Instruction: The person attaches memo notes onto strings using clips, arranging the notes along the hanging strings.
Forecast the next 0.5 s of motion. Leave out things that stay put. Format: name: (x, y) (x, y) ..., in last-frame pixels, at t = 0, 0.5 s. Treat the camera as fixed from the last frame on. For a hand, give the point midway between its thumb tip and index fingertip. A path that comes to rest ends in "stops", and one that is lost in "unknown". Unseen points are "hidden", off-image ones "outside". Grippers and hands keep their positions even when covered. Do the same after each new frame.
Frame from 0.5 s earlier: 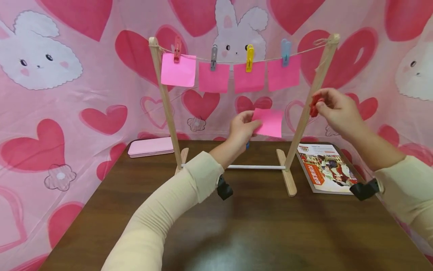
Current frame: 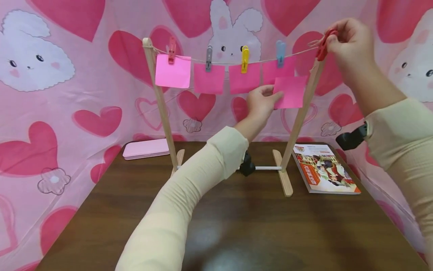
red clothespin: (325, 45) (317, 35)
right hand: (330, 33) (320, 21)

